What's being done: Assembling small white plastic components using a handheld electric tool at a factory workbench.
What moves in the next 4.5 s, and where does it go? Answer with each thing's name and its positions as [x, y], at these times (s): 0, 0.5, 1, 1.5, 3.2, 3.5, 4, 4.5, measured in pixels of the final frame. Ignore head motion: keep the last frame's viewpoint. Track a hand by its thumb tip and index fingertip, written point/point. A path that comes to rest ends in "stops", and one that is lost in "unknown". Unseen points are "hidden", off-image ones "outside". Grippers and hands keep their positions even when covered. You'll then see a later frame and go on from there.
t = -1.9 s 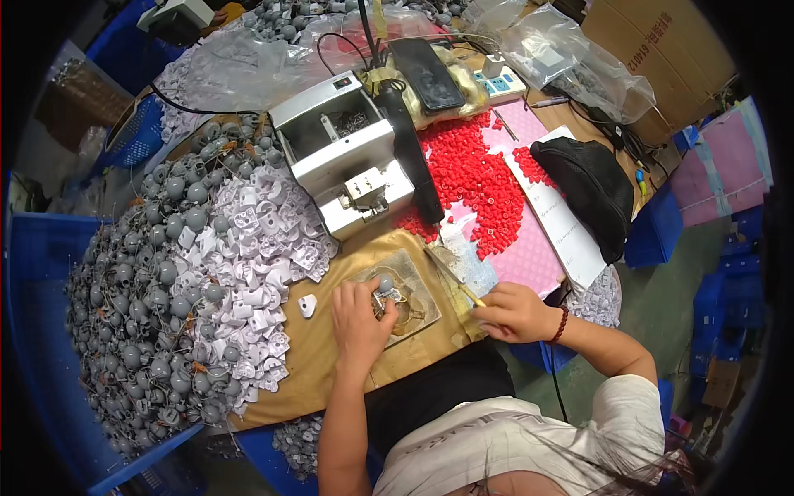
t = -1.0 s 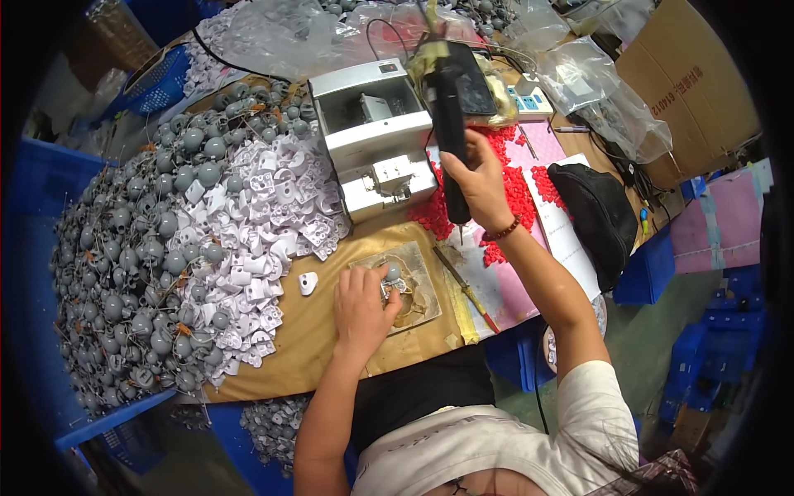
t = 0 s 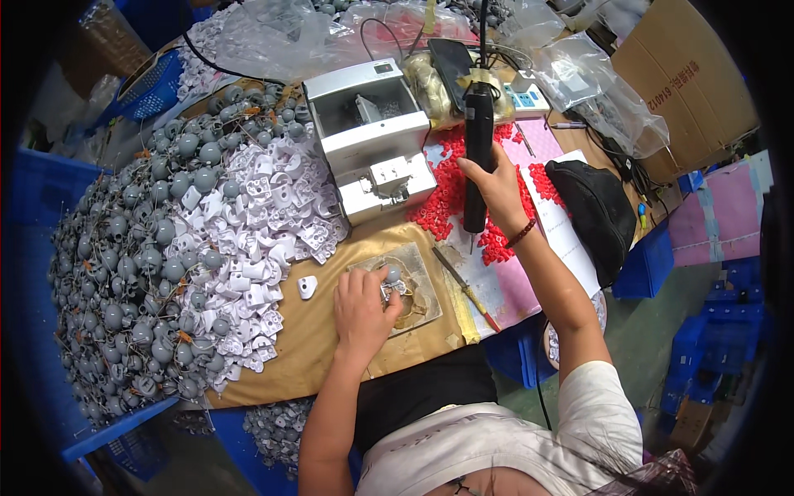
black electric screwdriver: [478, 155] [469, 123] stops
flat metal file with yellow and red handle: [465, 288] [470, 287] [457, 271] [442, 266] hidden hidden hidden hidden
left hand: [392, 293]/[384, 273] [391, 296]/[383, 274] [393, 301]/[385, 276] [395, 305]/[390, 282] [392, 348]/[389, 335] [387, 345]/[385, 336] [397, 353]/[391, 324] [394, 340]/[388, 311]
right hand: [459, 164]/[471, 144] [475, 302]/[480, 290] [458, 286]/[465, 275] [442, 273]/[447, 269] [423, 247]/[414, 252] [418, 243]/[409, 250] [428, 246]/[421, 244] [423, 241]/[417, 247]

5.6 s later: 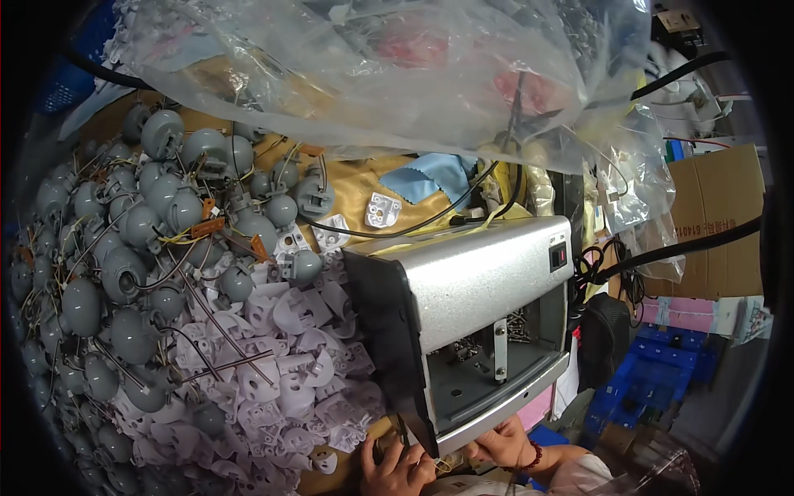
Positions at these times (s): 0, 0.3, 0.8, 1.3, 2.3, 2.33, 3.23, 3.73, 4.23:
left hand: [404, 470]/[400, 459] [401, 464]/[399, 455] [398, 463]/[397, 453] [402, 462]/[400, 453] [413, 450]/[413, 443] stops
right hand: [471, 432]/[461, 433] [470, 426]/[460, 426] [468, 423]/[459, 426] [469, 443]/[468, 447] [468, 457]/[462, 460] [470, 454]/[463, 456] [459, 445]/[449, 446] stops

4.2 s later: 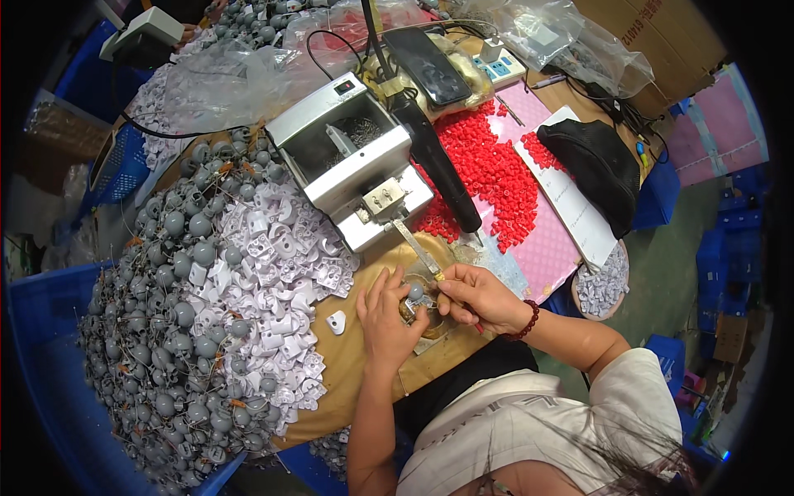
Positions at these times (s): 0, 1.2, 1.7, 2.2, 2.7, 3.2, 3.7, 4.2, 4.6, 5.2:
flat metal file with yellow and red handle: [438, 275] [429, 257] [406, 236] [417, 241] [434, 271] hidden hidden hidden hidden hidden
right hand: [442, 283]/[441, 291] [431, 265]/[433, 271] [406, 242]/[409, 252] [419, 249]/[420, 258] [441, 268]/[433, 267] [439, 261]/[434, 264] [444, 267]/[437, 271] [451, 277]/[442, 277] stops

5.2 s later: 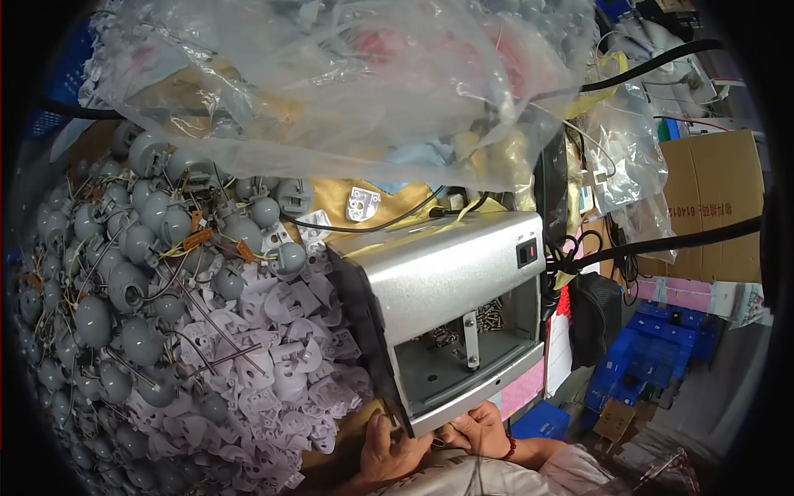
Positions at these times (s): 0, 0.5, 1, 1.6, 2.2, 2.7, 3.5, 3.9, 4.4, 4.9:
right hand: [454, 422]/[445, 418] [460, 416]/[454, 414] [464, 429]/[459, 425] [473, 427]/[467, 426] [472, 434]/[466, 434] [473, 437]/[467, 437] [461, 422]/[455, 419] [457, 416]/[447, 409] [457, 412]/[449, 405] [464, 408]/[459, 416]

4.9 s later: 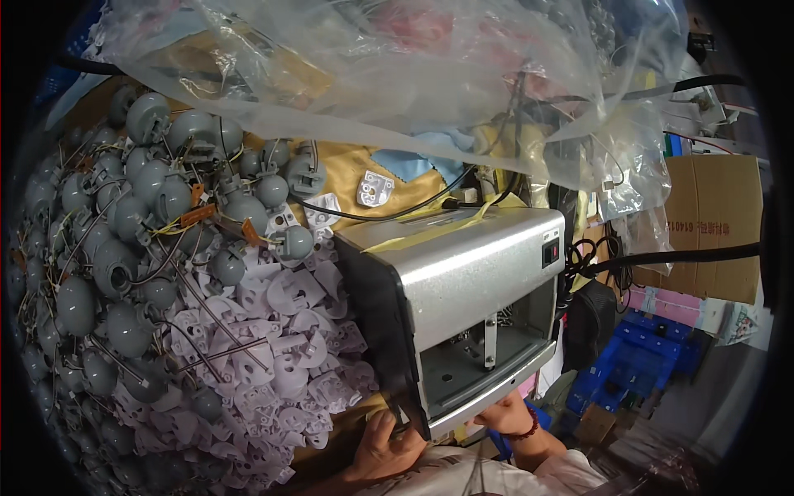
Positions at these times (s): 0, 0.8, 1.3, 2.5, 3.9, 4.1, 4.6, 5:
flat metal file with yellow and red handle: hidden hidden hidden [448, 401] [455, 416] [452, 414] [449, 401] [451, 406]
right hand: [462, 407]/[455, 415] [457, 418]/[449, 413] [456, 419]/[447, 421] [452, 412]/[432, 402] [456, 426]/[437, 421] [454, 425]/[435, 418] [449, 411]/[431, 402] [451, 411]/[433, 407]

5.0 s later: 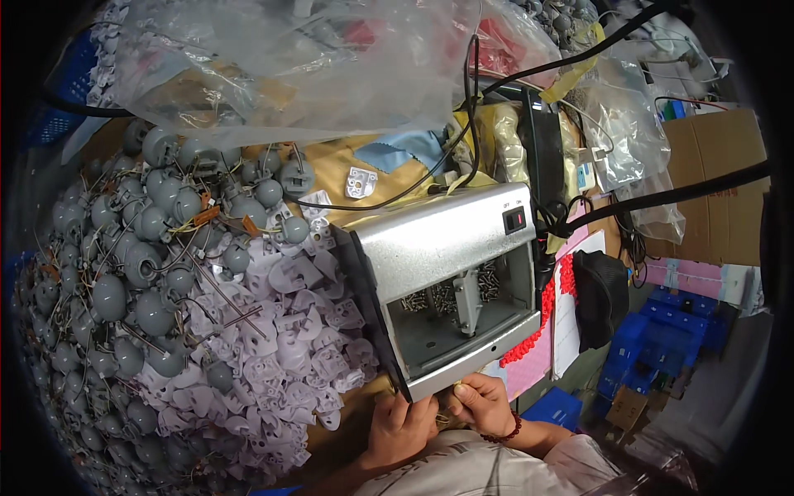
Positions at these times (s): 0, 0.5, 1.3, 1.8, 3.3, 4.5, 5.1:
left hand: [425, 409]/[426, 404] [429, 410]/[433, 399] [427, 408]/[434, 389] [428, 406]/[430, 398] [431, 409]/[432, 398] [432, 410]/[430, 400] [427, 418]/[427, 405]
right hand: [456, 389]/[440, 386] [455, 388]/[438, 378] [460, 387]/[444, 388] [458, 389]/[443, 392] [463, 395]/[448, 397] stops

